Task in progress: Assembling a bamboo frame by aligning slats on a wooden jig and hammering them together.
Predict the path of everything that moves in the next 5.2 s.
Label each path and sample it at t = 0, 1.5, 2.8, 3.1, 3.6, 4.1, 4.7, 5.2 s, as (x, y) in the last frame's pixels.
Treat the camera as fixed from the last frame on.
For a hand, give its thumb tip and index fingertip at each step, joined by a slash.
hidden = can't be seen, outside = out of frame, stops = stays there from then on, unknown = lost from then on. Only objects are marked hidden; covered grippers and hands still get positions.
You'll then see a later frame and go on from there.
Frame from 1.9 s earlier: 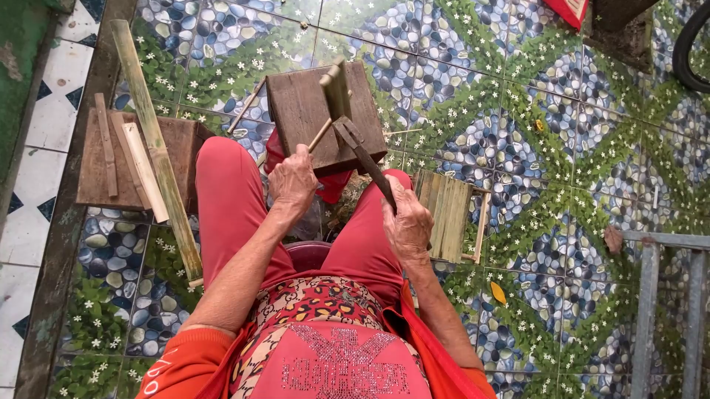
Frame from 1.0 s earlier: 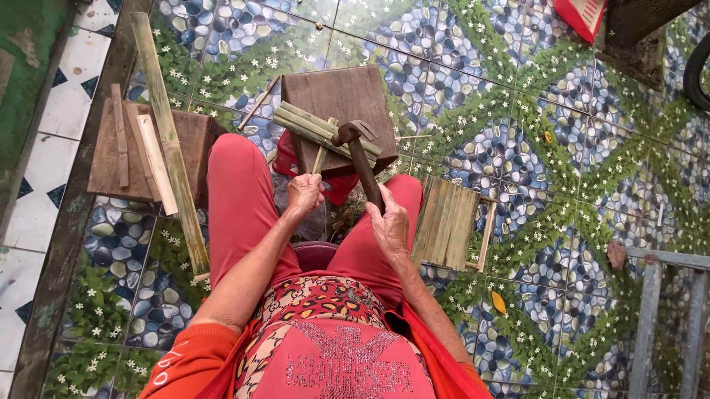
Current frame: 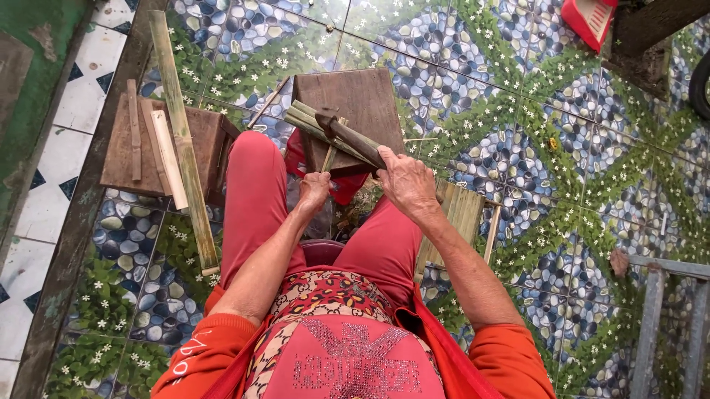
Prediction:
claw hammer with dark handle: (353, 139) (337, 120) (343, 118) (342, 129) (343, 120) (352, 134) (362, 131) (375, 150)
right hand: (380, 173)/(379, 153) (349, 124)/(362, 125) (372, 125)/(365, 119) (361, 131)/(368, 133) (374, 135)/(374, 129) (365, 140)/(366, 139) (391, 160)/(394, 151) (389, 186)/(394, 168)

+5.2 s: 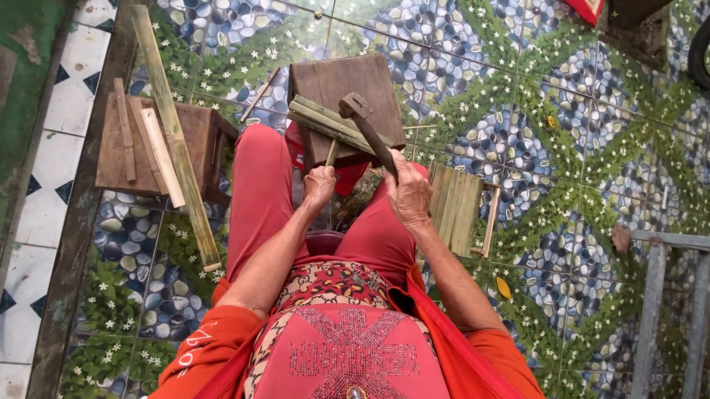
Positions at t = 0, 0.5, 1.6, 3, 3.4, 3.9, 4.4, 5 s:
claw hammer with dark handle: (371, 135) (369, 137) (365, 130) (387, 112) (364, 147) (394, 106) (404, 121) (408, 153)
T-shaped bamboo slat assembly: (337, 127) (337, 127) (337, 128) (340, 126) (338, 126) (340, 125) (331, 120) (324, 141)
left hand: (331, 168)/(332, 175) (331, 168)/(333, 175) (332, 168)/(332, 176) (332, 168)/(333, 174) (332, 167)/(334, 173) (332, 166)/(334, 173) (323, 162)/(327, 175) (307, 179)/(308, 195)
right hand: (387, 172)/(391, 153) (381, 172)/(385, 150) (390, 170)/(388, 146) (401, 156)/(406, 137) (382, 179)/(385, 162) (393, 150)/(406, 130) (398, 164)/(403, 153) (401, 188)/(404, 179)

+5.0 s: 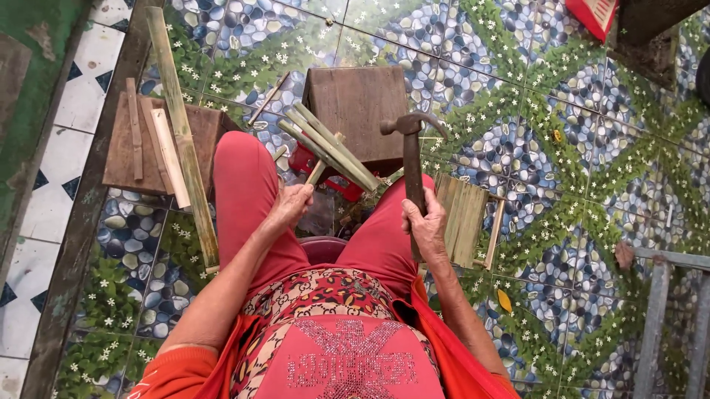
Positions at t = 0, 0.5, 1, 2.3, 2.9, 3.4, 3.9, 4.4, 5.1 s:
claw hammer with dark handle: (413, 166) (372, 179) (387, 164) (385, 172) stops
T-shaped bamboo slat assembly: (330, 150) (320, 162) (305, 157) (306, 166) (318, 173) (320, 169) (325, 173) (325, 176) (320, 184)
left hand: (311, 187)/(311, 203) (301, 195)/(299, 215) (280, 196)/(277, 213) (318, 188)/(321, 204) (322, 185)/(323, 202) (327, 188)/(326, 201) (333, 188)/(334, 202) (327, 185)/(332, 199) (325, 189)/(326, 202)
right hand: (404, 200)/(407, 191) (375, 211)/(380, 199) (376, 181)/(384, 186) (332, 211)/(330, 195) (352, 180)/(352, 181) (346, 196)/(354, 182) (352, 191)/(356, 179) (348, 197)/(353, 182) (340, 205)/(344, 190)

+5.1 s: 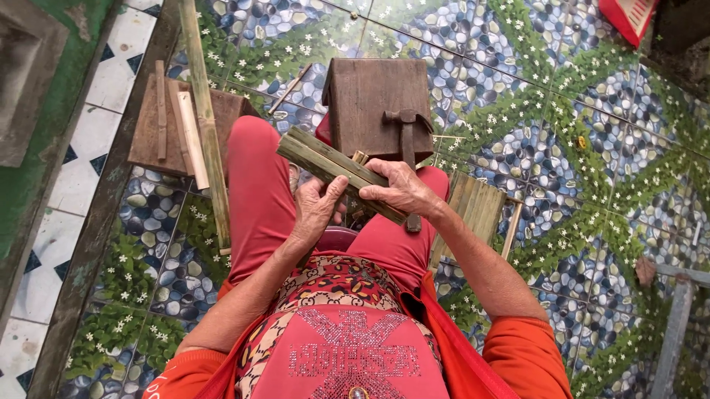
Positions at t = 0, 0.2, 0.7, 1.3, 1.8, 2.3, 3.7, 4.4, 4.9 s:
T-shaped bamboo slat assembly: (338, 172) (336, 172) (355, 192) (331, 136) (420, 129) (426, 128) (410, 110) (347, 92) (344, 94)
long green bamboo strip: (206, 122) (206, 122) (206, 122) (206, 122) (206, 113) (217, 109) (380, 104) (370, 102) (371, 102)
left hand: (344, 177)/(343, 190) (341, 176)/(340, 192) (336, 210)/(338, 202) (313, 175)/(310, 158) (239, 216)/(218, 211) (251, 220)/(242, 218) (308, 175)/(302, 161) (292, 161)/(292, 143) (286, 157)/(290, 137)
right hand: (357, 194)/(362, 179) (365, 209)/(369, 192) (390, 168)/(369, 187) (322, 219)/(318, 216) (377, 203)/(375, 202) (382, 198)/(379, 198) (377, 178)/(376, 179) (344, 150)/(344, 152) (365, 140)/(362, 144)

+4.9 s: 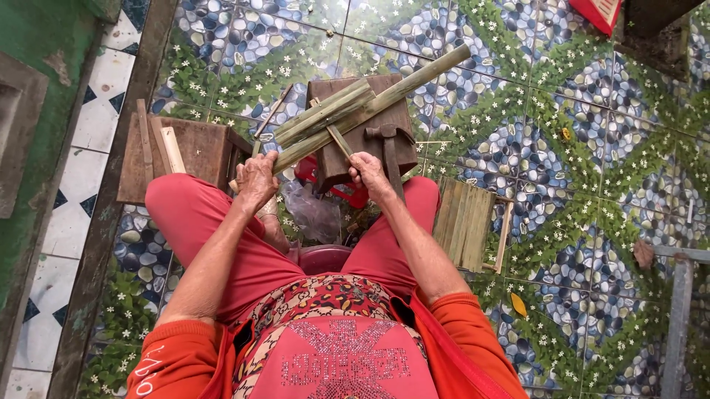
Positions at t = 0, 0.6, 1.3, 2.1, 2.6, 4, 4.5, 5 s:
claw hammer with dark handle: (393, 166) (393, 166) (393, 166) (395, 170) (428, 169) (367, 154) (382, 147) (390, 145)
T-shaped bamboo slat assembly: (325, 113) (330, 110) (331, 110) (332, 104) (347, 128) (348, 135) (350, 135) (340, 113)
left hand: (275, 180)/(276, 160) (278, 178)/(278, 157) (359, 169)/(353, 171) (333, 163)/(335, 161) (318, 166)/(316, 175) (312, 168)/(309, 176) (309, 165)/(305, 172) (303, 150)/(296, 159)
right hand: (350, 155)/(348, 160) (352, 158)/(352, 166) (352, 169)/(349, 177) (379, 187)/(388, 186) (416, 183)/(418, 186) (378, 191)/(383, 166) (383, 185)/(393, 165) (387, 183)/(397, 165)

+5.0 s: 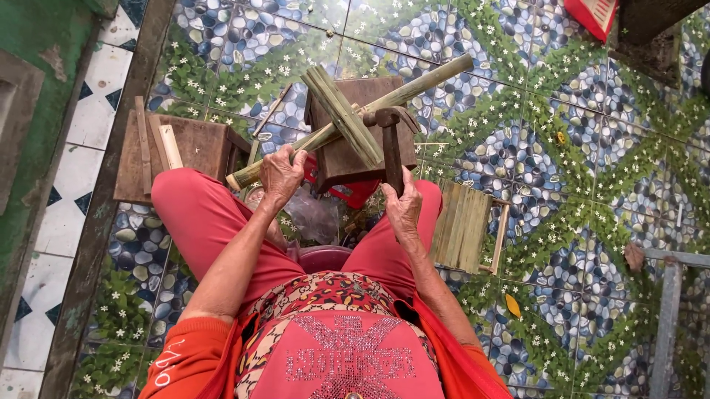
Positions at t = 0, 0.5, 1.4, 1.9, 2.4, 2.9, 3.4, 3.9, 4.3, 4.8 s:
claw hammer with dark handle: (392, 150) (377, 153) (336, 140) (332, 138) (325, 146) (339, 145) (400, 169) (408, 182) (390, 192) (390, 193)
T-shaped bamboo slat assembly: (341, 116) (316, 114) (304, 130) (302, 131) (301, 129) (303, 130) (297, 93) (318, 83) (333, 90) (327, 78)
left hand: (303, 152)/(296, 161) (287, 156)/(282, 166) (274, 170)/(269, 175) (274, 170)/(270, 176) (275, 171)/(269, 178) (274, 171)/(268, 178) (267, 155)/(263, 159) (292, 151)/(281, 153) (300, 151)/(292, 157) (290, 148)/(282, 150)
right hand: (386, 187)/(397, 169) (376, 188)/(385, 171) (346, 175)/(349, 153) (346, 172)/(347, 150) (341, 180)/(342, 157) (344, 178)/(350, 156) (388, 188)/(393, 179) (392, 200)/(399, 195) (383, 214)/(394, 209) (307, 172)/(305, 173)

